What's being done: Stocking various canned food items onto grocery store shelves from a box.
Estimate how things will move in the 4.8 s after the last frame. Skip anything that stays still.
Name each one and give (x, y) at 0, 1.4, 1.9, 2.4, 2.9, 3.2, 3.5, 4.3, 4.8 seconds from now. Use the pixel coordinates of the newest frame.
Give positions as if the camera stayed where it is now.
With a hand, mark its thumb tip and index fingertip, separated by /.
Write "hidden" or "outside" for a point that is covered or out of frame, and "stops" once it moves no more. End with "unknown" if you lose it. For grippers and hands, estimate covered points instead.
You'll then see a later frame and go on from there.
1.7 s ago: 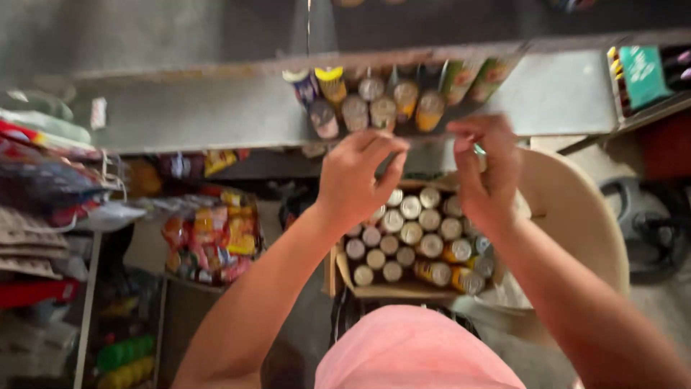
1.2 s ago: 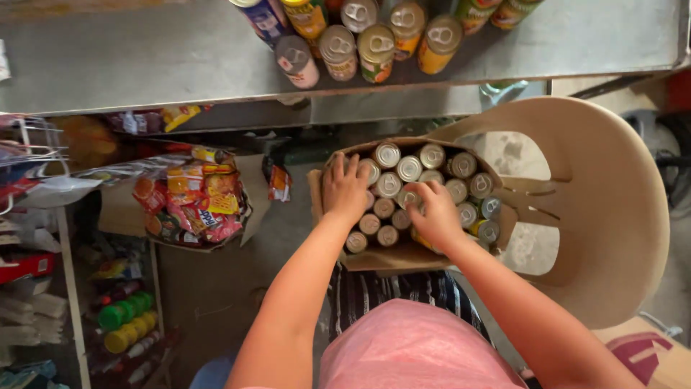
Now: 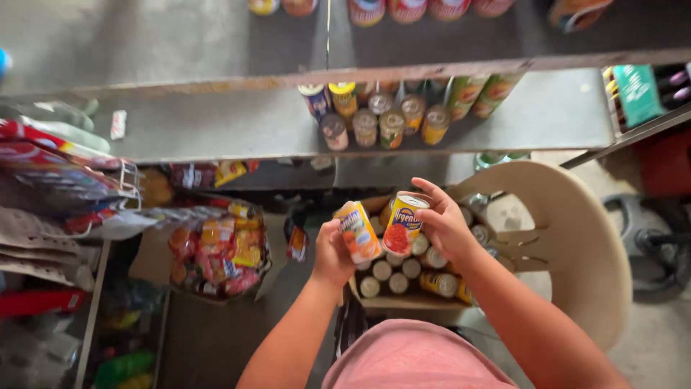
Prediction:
yellow-orange Argentina meat loaf can: (357, 232) outside outside outside outside outside outside outside outside
yellow Argentina corned beef can: (404, 224) hidden outside outside hidden hidden hidden hidden hidden

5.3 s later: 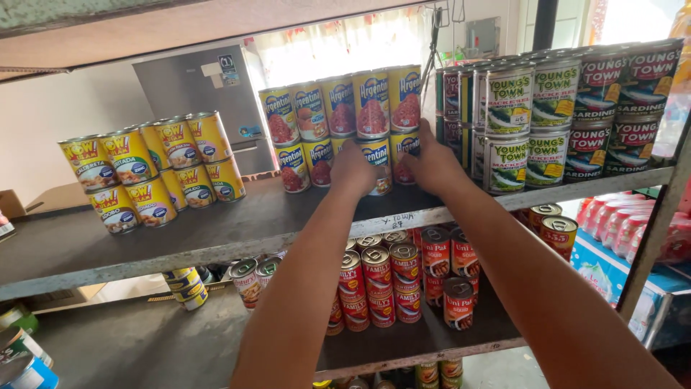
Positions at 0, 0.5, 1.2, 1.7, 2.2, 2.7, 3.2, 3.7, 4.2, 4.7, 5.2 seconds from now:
yellow-orange Argentina meat loaf can: (375, 165) (375, 164) (379, 163) (361, 166) stops
yellow-orange Argentina meat loaf can: hidden hidden hidden hidden hidden outside outside outside outside (374, 370) (327, 174)
yellow-orange Argentina meat loaf can: hidden hidden hidden hidden hidden outside outside outside outside (424, 347) (410, 156)
left hand: (389, 172)/(353, 146) (390, 168)/(354, 145) (383, 146)/(355, 130) (386, 196)/(390, 181) outside outside outside outside outside (380, 347)/(361, 305) (345, 150)/(288, 109)
right hand: (401, 156)/(427, 117) (398, 162)/(423, 116) (401, 167)/(423, 115) (412, 183)/(408, 156) outside outside outside outside outside (408, 343)/(419, 284) (390, 155)/(429, 98)

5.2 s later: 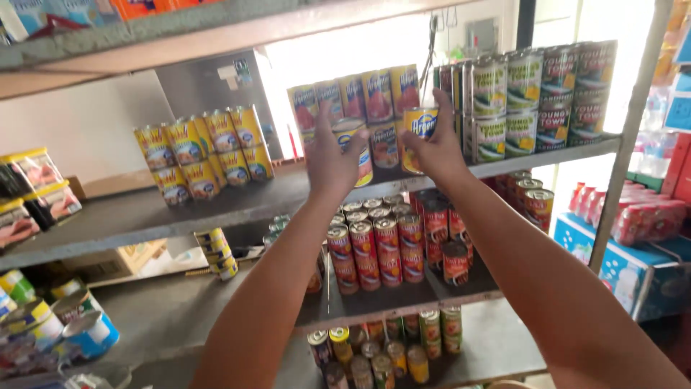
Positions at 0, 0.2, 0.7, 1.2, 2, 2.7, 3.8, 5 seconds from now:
yellow-orange Argentina meat loaf can: (419, 138) (408, 145) (407, 147) (351, 103) (343, 106) (348, 98) (348, 98) hidden
left hand: (370, 132)/(325, 101) (360, 135)/(321, 101) (357, 168)/(338, 150) (360, 170)/(343, 155) (359, 171)/(341, 156) (357, 159)/(342, 151) (357, 146)/(325, 110) outside
right hand: (404, 137)/(434, 92) (393, 146)/(416, 104) (396, 162)/(419, 125) (342, 114)/(360, 75) (336, 140)/(349, 122) (363, 146)/(380, 107) (370, 143)/(372, 107) outside

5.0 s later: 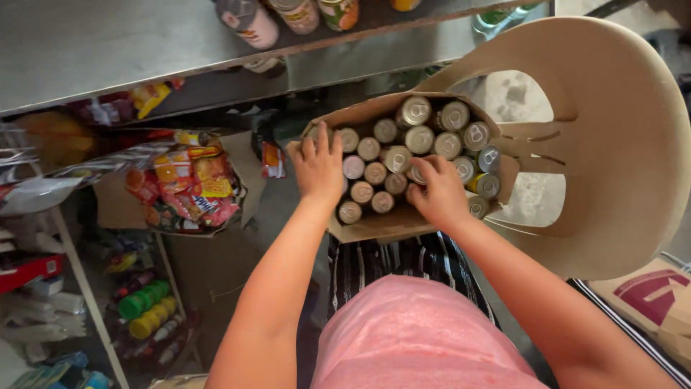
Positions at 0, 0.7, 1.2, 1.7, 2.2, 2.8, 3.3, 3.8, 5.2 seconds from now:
yellow Argentina corned beef can: (320, 138) (326, 153) (360, 163) (346, 167) (368, 181) (365, 179) (371, 180) (381, 188) outside
green and orange Mega can: (419, 171) (403, 152) (403, 157) (381, 176) (416, 163) hidden hidden hidden hidden
left hand: (334, 154)/(334, 137) (327, 160)/(333, 148) (360, 168)/(356, 139) (352, 159)/(339, 144) (381, 190)/(357, 166) (379, 185)/(356, 162) (384, 187)/(362, 164) (391, 188)/(375, 165) unknown
right hand: (413, 188)/(413, 161) (408, 166)/(399, 138) (409, 136)/(393, 116) (368, 172)/(383, 145) (409, 183)/(410, 147) (417, 172)/(414, 155) (416, 179)/(421, 161) (424, 208)/(415, 180) unknown

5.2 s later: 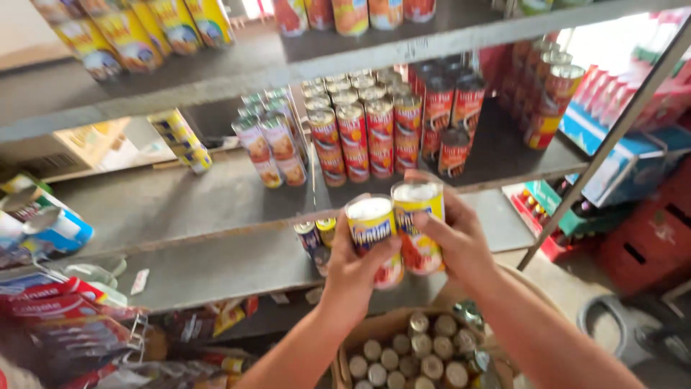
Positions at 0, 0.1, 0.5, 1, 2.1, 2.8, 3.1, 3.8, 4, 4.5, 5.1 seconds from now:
yellow Argentina corned beef can: (376, 240) (365, 198) (334, 19) (297, 20) (304, 31) (305, 36) (306, 33) (306, 20) (307, 19) (306, 11) (307, 11)
yellow Argentina corned beef can: (420, 227) (417, 181) outside (353, 1) outside outside outside outside stops
left hand: (394, 241)/(376, 204) (387, 200)/(356, 153) (353, 33)/outside (317, 26)/outside (325, 39)/(296, 15) (326, 44)/(295, 20) (329, 42)/(293, 21) (325, 34)/(290, 15) (323, 31)/(288, 16) (321, 20)/(283, 2) (324, 18)/outside
right hand: (417, 217)/(410, 178) (399, 187)/(404, 130) outside (337, 3)/outside outside outside outside (326, 27)/(333, 11) (329, 39)/(334, 8) (327, 43)/(335, 12) (331, 36)/(344, 7)

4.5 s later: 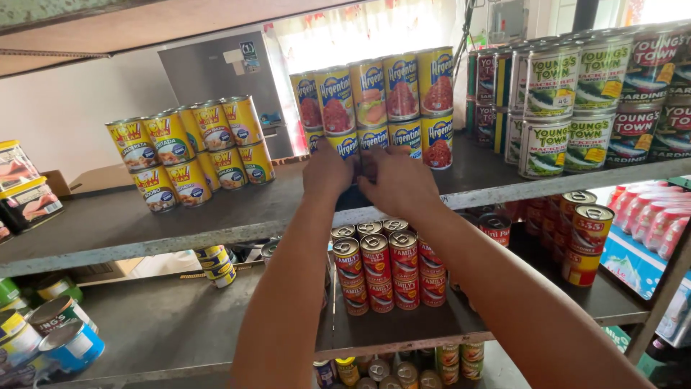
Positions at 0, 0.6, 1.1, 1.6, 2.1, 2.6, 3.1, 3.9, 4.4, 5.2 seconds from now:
orange-yellow labelled can: hidden hidden hidden hidden hidden outside outside outside outside (340, 327)
yellow Argentina corned beef can: hidden hidden hidden hidden outside outside outside outside outside (376, 344)
left hand: (356, 160)/(326, 146) (359, 159)/(320, 141) (335, 149)/(323, 128) (405, 327)/(406, 314) outside outside outside outside outside (334, 310)/(326, 266)
right hand: (361, 184)/(369, 160) (365, 179)/(376, 157) (376, 153)/(387, 136) (436, 320)/(436, 290) outside outside outside outside outside (378, 335)/(387, 267)

